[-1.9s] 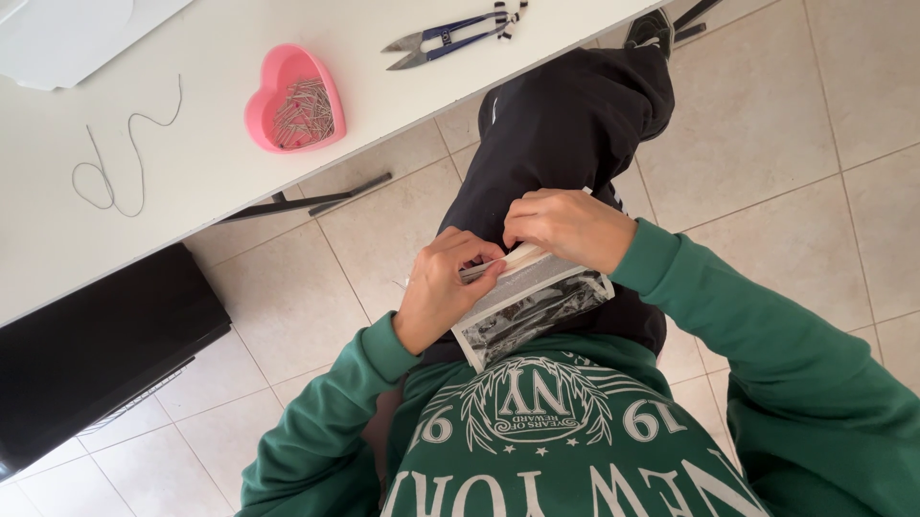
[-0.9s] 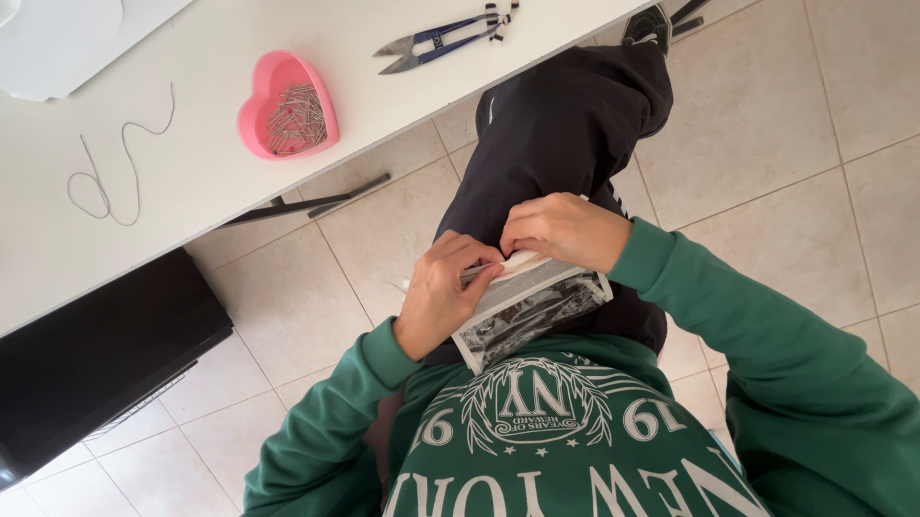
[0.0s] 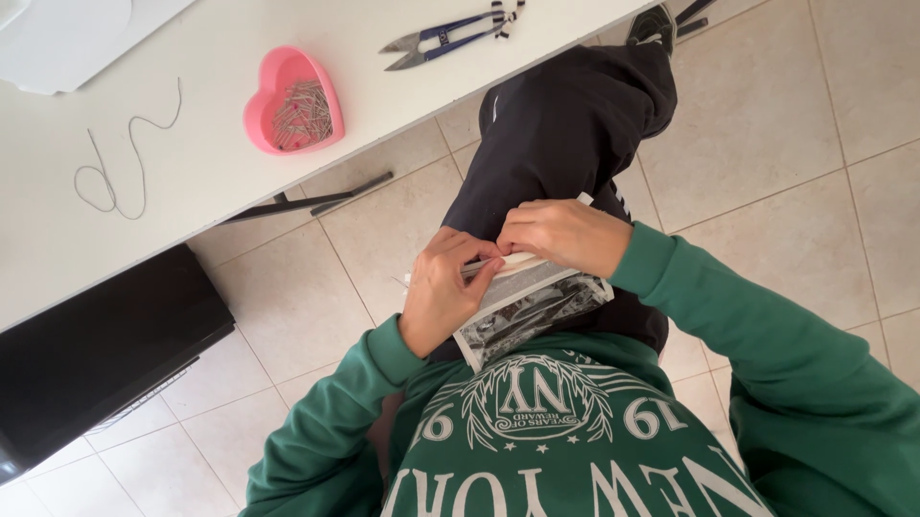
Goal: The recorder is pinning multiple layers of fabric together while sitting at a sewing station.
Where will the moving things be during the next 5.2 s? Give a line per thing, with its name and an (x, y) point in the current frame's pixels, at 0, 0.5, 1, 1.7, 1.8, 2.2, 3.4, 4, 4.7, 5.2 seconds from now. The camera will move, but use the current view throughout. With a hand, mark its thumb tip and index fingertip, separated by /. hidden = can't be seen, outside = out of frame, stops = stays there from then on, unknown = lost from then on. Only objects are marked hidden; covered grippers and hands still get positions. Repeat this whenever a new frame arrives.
gray fabric and clear plastic pouch with white trim: (523, 302) (523, 300) (513, 289) (529, 289) (531, 294) (533, 295) (539, 294) (539, 296) (563, 322) (562, 329)
left hand: (500, 261)/(499, 256) (501, 261)/(500, 257) (498, 254)/(496, 251) (505, 251)/(520, 239) (504, 254)/(521, 243) (495, 246)/(521, 236) (542, 244)/(544, 237) (542, 250)/(544, 243) (541, 355)/(533, 355) (540, 365)/(532, 366)
right hand: (506, 247)/(515, 254) (511, 242)/(502, 241) (527, 304)/(510, 295) (585, 271)/(574, 262) (534, 239)/(539, 236) (539, 233)/(549, 229) (547, 238)/(553, 233) (552, 247)/(564, 240) (606, 336)/(609, 337) (604, 344)/(605, 342)

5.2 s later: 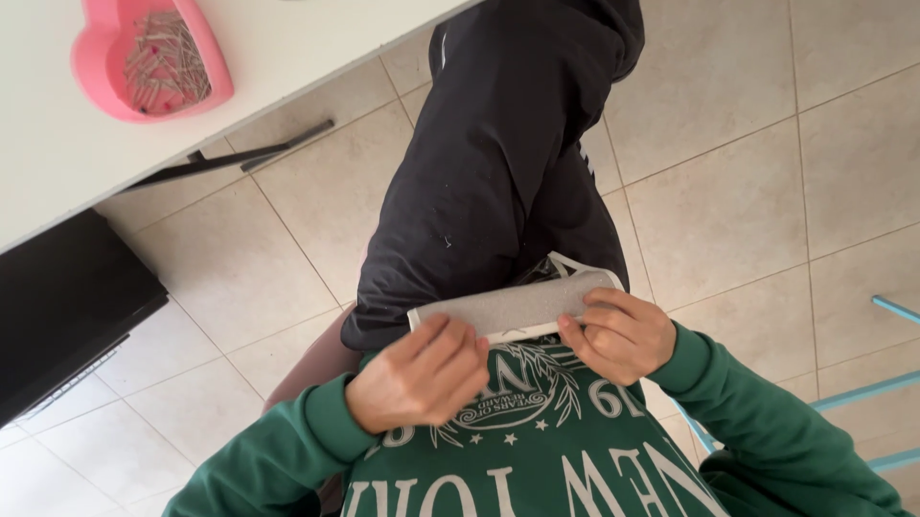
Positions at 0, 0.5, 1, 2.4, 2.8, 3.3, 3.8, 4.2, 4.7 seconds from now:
gray fabric and clear plastic pouch with white trim: (513, 307) (516, 302) (508, 301) (497, 274) (499, 270) (504, 267) (499, 271) (502, 271) (500, 256)
left hand: (487, 352)/(479, 352) (495, 307)/(482, 327) (486, 335)/(463, 341) (504, 219)/(503, 222) (504, 224)/(505, 230) (515, 226)/(514, 227) (514, 222)/(512, 227) (519, 227)/(517, 232) (510, 267)/(515, 268)
right hand: (561, 321)/(562, 320) (549, 318)/(553, 324) (561, 311)/(550, 317) (518, 215)/(525, 207) (578, 233)/(540, 201) (534, 251)/(536, 263) (533, 248)/(538, 260) (530, 240)/(529, 254) (525, 285)/(529, 286)

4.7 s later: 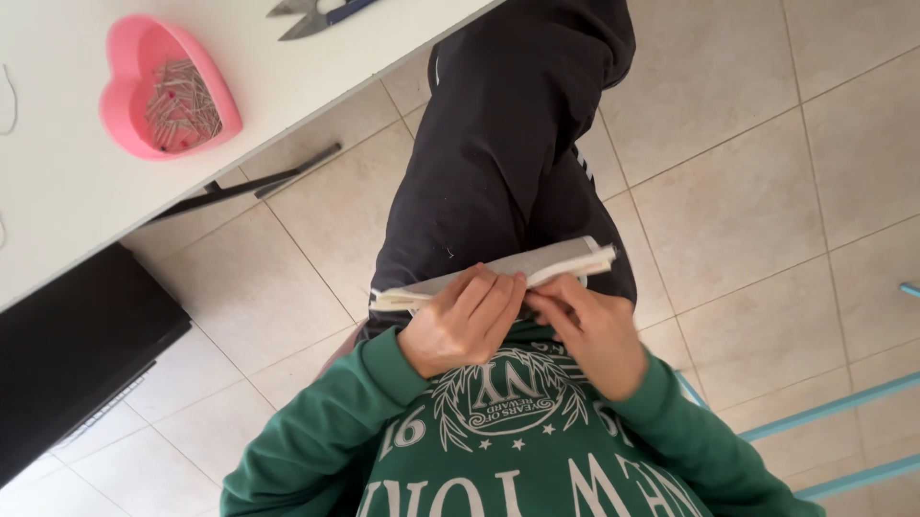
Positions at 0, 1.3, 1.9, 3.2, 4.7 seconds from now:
gray fabric and clear plastic pouch with white trim: (503, 273) (507, 299) (508, 294) (500, 290) (499, 290)
sewing needle with thread: hidden (516, 243) (545, 200) hidden hidden
left hand: (513, 284)/(518, 284) (512, 271)/(514, 264) (510, 269)/(510, 262) (525, 236)/(533, 222) (545, 235)/(547, 227)
right hand: (531, 299)/(534, 300) (543, 205)/(539, 209) (549, 182)/(541, 182) (542, 242)/(543, 218) (563, 223)/(568, 223)

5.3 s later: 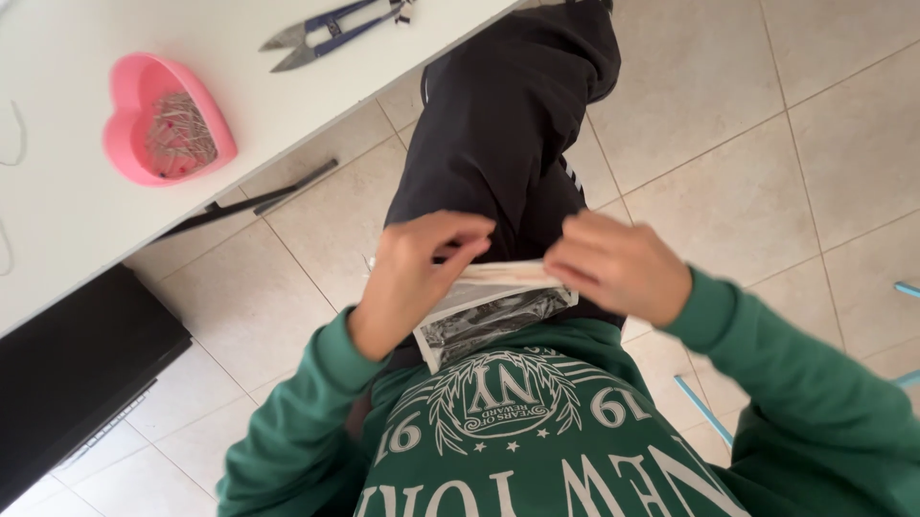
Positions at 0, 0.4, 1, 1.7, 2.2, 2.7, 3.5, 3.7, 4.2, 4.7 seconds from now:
left hand: (486, 242)/(494, 230) (527, 327)/(531, 331) (535, 332)/(537, 334) (529, 329)/(535, 332) (531, 322)/(536, 324) (539, 297)/(542, 300) (529, 296)/(535, 301) stops
right hand: (546, 265)/(559, 266) (564, 319)/(568, 329) (556, 328)/(572, 329) (564, 308)/(559, 311) (558, 305)/(559, 311) (551, 282)/(547, 291) (549, 278)/(548, 291) stops

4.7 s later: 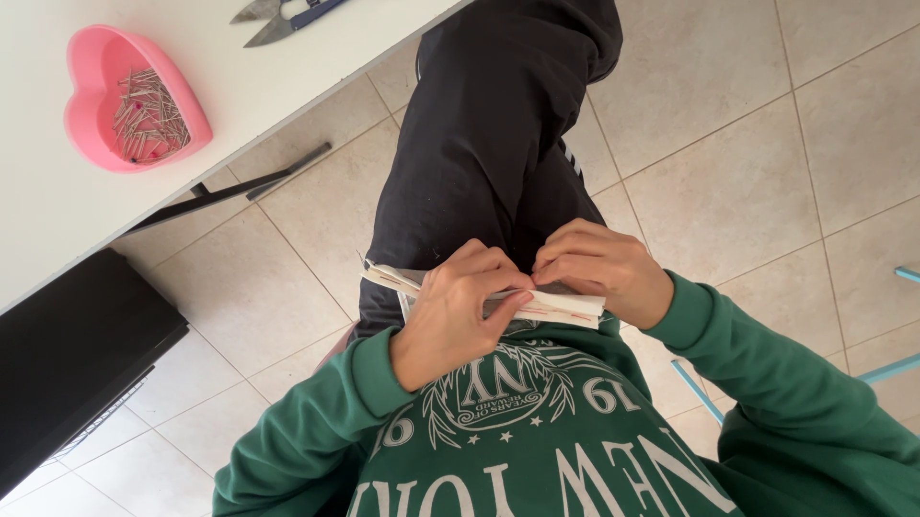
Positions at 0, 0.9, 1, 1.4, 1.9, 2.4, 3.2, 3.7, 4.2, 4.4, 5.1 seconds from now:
left hand: (525, 291)/(527, 297) (521, 281)/(521, 285) (525, 274)/(521, 276) (517, 268)/(516, 271) (502, 245)/(506, 232) (507, 247)/(529, 229) (545, 241)/(549, 231) (540, 238)/(544, 232) (523, 231)/(529, 223) (527, 238)/(529, 230) (531, 241)/(532, 239)
right hand: (547, 265)/(543, 281) (580, 225)/(569, 222) (556, 281)/(545, 288) (524, 286)/(520, 282) (571, 357)/(571, 354) (570, 240)/(561, 228) (562, 234)/(564, 243) (552, 232)/(555, 224) (557, 229)/(558, 222) (560, 230)/(559, 225) (602, 253)/(596, 253)

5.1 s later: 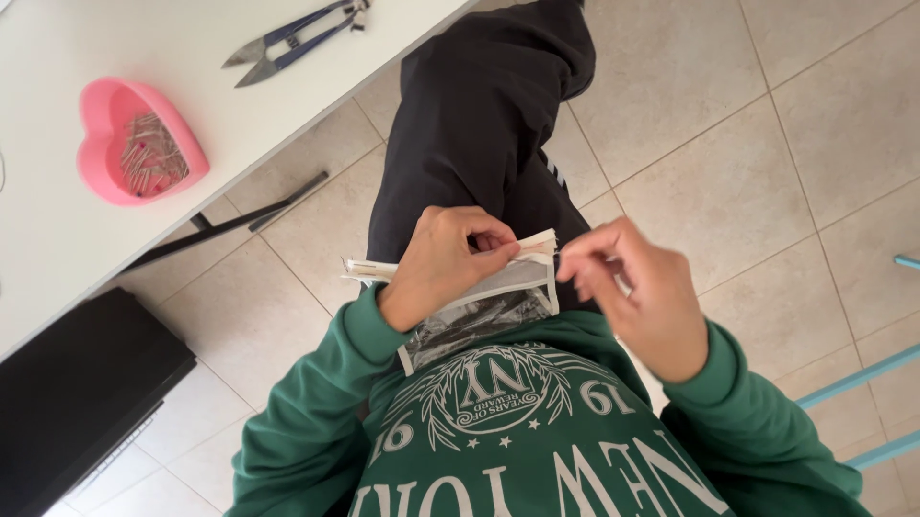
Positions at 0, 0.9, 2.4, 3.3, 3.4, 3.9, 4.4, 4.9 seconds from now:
left hand: (513, 247)/(514, 245) (511, 268)/(510, 274) (518, 281)/(521, 286) (525, 311)/(537, 303) (526, 313)/(538, 305) (518, 282)/(516, 283) stops
right hand: (580, 255)/(574, 254) (528, 285)/(525, 287) (542, 292)/(540, 298) (541, 305)/(544, 314) (542, 305)/(545, 312) (538, 311)/(534, 306) (536, 301)/(536, 308) (536, 299)/(535, 305)

